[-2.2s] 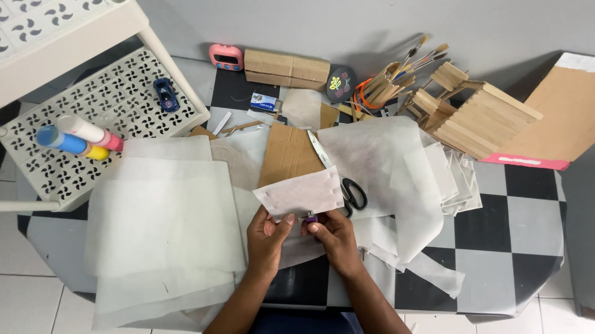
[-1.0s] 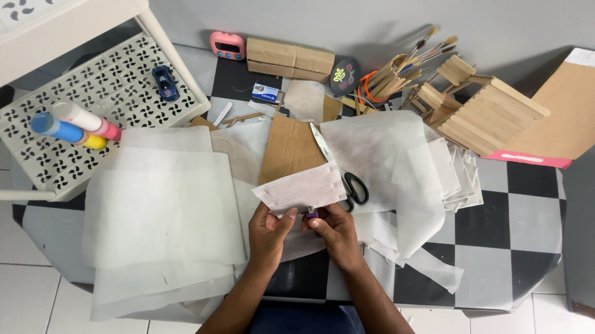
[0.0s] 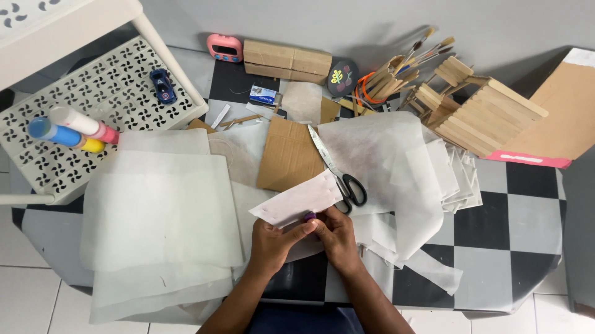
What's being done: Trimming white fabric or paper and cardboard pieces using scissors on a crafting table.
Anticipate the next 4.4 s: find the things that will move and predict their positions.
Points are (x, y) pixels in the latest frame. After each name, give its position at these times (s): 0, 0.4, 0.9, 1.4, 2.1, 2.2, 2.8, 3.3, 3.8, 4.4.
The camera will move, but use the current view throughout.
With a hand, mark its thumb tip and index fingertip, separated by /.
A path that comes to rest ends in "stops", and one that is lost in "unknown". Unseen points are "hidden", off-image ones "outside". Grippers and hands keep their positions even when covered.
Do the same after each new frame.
small stapled white fabric pouch: (298, 199) (288, 191) (277, 200) (295, 177) (312, 187) (312, 188) (309, 188) (310, 189) (311, 190) (310, 202)
small purple stapler: (310, 218) (316, 216) (310, 222) (321, 213) (320, 216) (320, 216) (319, 216) (319, 216) (320, 216) (316, 220)
left hand: (320, 223)/(311, 206) (264, 202)/(258, 197) (260, 210)/(257, 205) (289, 202)/(284, 185) (302, 211)/(299, 197) (299, 211)/(299, 199) (289, 209)/(295, 209) (291, 209)/(297, 205) (293, 211)/(298, 204) (323, 228)/(319, 215)
right hand: (314, 219)/(310, 213) (318, 224)/(313, 208) (309, 232)/(303, 214) (323, 219)/(316, 204) (321, 220)/(311, 215) stops

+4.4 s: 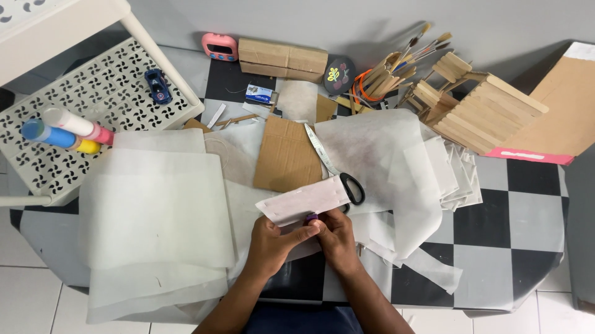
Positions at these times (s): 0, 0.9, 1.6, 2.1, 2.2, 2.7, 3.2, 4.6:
small stapled white fabric pouch: (304, 201) (261, 187) (272, 205) (258, 195) (254, 190) (252, 175) (276, 176) (273, 164)
small purple stapler: (311, 219) (301, 220) (301, 244) (301, 252) (284, 258) (281, 229) (295, 222) (295, 222)
black-handled scissors: (334, 171) (334, 171) (334, 171) (334, 171) (334, 171) (334, 171) (334, 171) (317, 210)
left hand: (317, 228)/(314, 214) (259, 207)/(262, 192) (266, 229)/(259, 216) (253, 213)/(251, 203) (248, 209)/(248, 202) (247, 199)/(249, 197) (282, 200)/(280, 190) (281, 193)/(271, 174)
right hand: (314, 220)/(308, 212) (317, 215)/(308, 206) (298, 225)/(312, 214) (305, 231)/(306, 209) (283, 233)/(293, 206) (278, 224)/(286, 204) (314, 197)/(307, 195) (310, 257)/(303, 201)

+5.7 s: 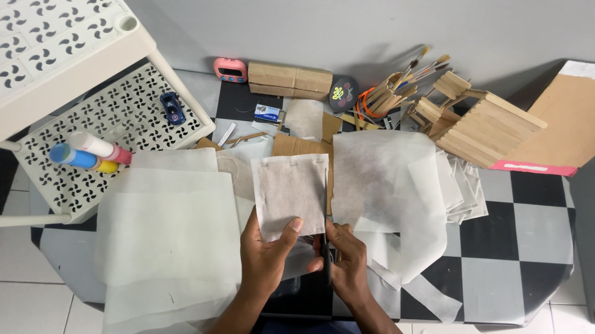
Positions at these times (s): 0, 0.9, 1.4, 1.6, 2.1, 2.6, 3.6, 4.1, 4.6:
small stapled white fabric pouch: (291, 196) (297, 204) (301, 207) (301, 210) (298, 203) (269, 186) (270, 188) (270, 190) (279, 197)
black-handled scissors: (326, 227) (330, 223) (339, 213) (363, 199) (366, 198) (334, 221) (321, 231) stops
left hand: (298, 222)/(289, 201) (302, 227)/(296, 207) (303, 231)/(297, 207) (298, 236)/(296, 219) (284, 231)/(284, 201) (289, 211)/(297, 218) (292, 210)/(261, 247) (290, 212)/(301, 222) (299, 220)/(307, 220)
right hand: (312, 268)/(309, 226) (306, 251)/(329, 210) (320, 251)/(338, 200) (330, 229)/(344, 193) (334, 223)/(338, 200) (323, 268)/(318, 212) (304, 275)/(313, 217) (301, 272)/(313, 218) (304, 270)/(311, 228)

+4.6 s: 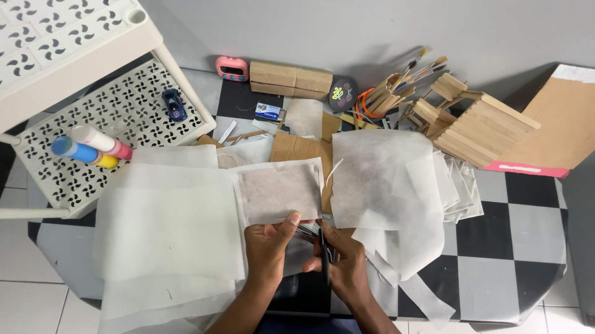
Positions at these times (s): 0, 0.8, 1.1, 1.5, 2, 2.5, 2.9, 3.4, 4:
small stapled white fabric pouch: (280, 193) (286, 203) (290, 206) (299, 211) (312, 201) (280, 163) (280, 168) (277, 171) (277, 174)
black-handled scissors: (323, 230) (330, 225) (332, 220) (367, 205) (368, 200) (330, 232) (323, 233) stops
left hand: (299, 215)/(307, 216) (304, 225)/(305, 231) (305, 228)/(294, 248) (299, 239)/(299, 226) (324, 237)/(322, 219) (300, 199)/(290, 185) (303, 201)/(301, 198) (300, 204)/(296, 198) (301, 205)/(303, 211)
right hand: (304, 265)/(311, 225) (314, 262)/(312, 234) (312, 257)/(318, 230) (335, 243)/(347, 196) (332, 220)/(340, 201) (324, 279)/(312, 215) (309, 276)/(311, 209) (301, 272)/(311, 209) (300, 266)/(311, 214)

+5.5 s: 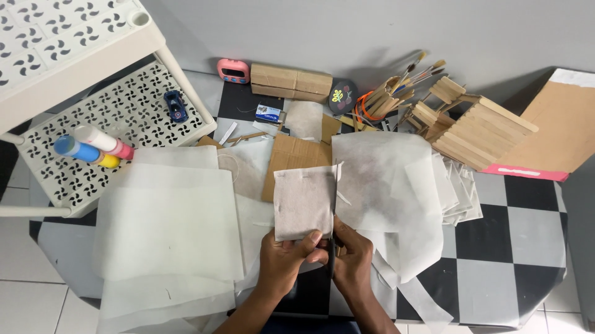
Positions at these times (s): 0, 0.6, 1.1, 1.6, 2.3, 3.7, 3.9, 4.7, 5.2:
small stapled white fabric pouch: (304, 203) (314, 218) (310, 210) (303, 204) (270, 184) (273, 191) (276, 194) (285, 203) (283, 194)
black-handled scissors: (334, 225) (351, 218) (367, 203) (361, 204) (315, 236) (316, 232) (318, 232) (324, 228) (343, 212)
left hand: (318, 234)/(318, 227) (322, 250)/(323, 242) (280, 220)/(285, 226) (317, 231)/(318, 219) (295, 204)/(295, 205) (300, 210)/(307, 213) (301, 216)/(309, 217) (309, 224)/(310, 228) (287, 225)/(290, 215)
right hand: (304, 253)/(320, 224) (329, 249)/(332, 236) (332, 224)/(341, 202) (327, 222)/(334, 204) (301, 279)/(302, 218) (300, 270)/(302, 220) (301, 262)/(307, 219) (302, 258)/(310, 231) (321, 235)/(337, 205)

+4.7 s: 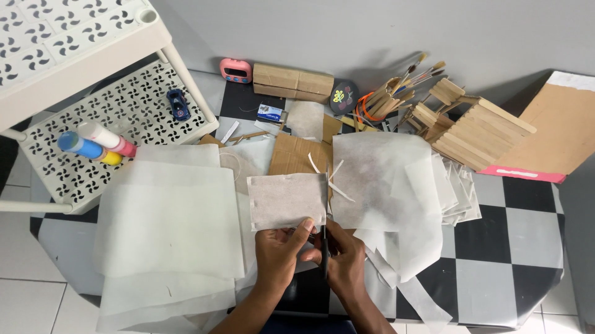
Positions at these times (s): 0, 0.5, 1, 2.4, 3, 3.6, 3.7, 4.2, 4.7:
small stapled white fabric pouch: (287, 201) (285, 192) (284, 198) (281, 201) (280, 203) (264, 197) (261, 195) (261, 194) (193, 190)
black-handled scissors: (326, 225) (345, 210) (356, 212) (317, 225) (317, 225) (317, 225) (317, 225) (317, 225) hidden
large white fabric sheet with a cut-out corner: (389, 192) (389, 192) (402, 195) (395, 177) (392, 185) (255, 187) (259, 188) (290, 194) (341, 203)
left hand: (310, 222)/(312, 226) (288, 223)/(291, 214) (273, 222)/(273, 228) (276, 212)/(274, 222) (274, 216)/(270, 227) (258, 212)/(249, 205) (255, 210)/(247, 202) (246, 205)/(234, 187) (183, 206)/(165, 183)
right hand: (304, 256)/(311, 229) (322, 233)/(338, 203) (336, 218)/(368, 218) (347, 208)/(362, 180) (370, 196)/(367, 190) (314, 217)/(310, 202) (338, 211)/(349, 184) (377, 202)/(373, 187) (426, 180)/(413, 170)

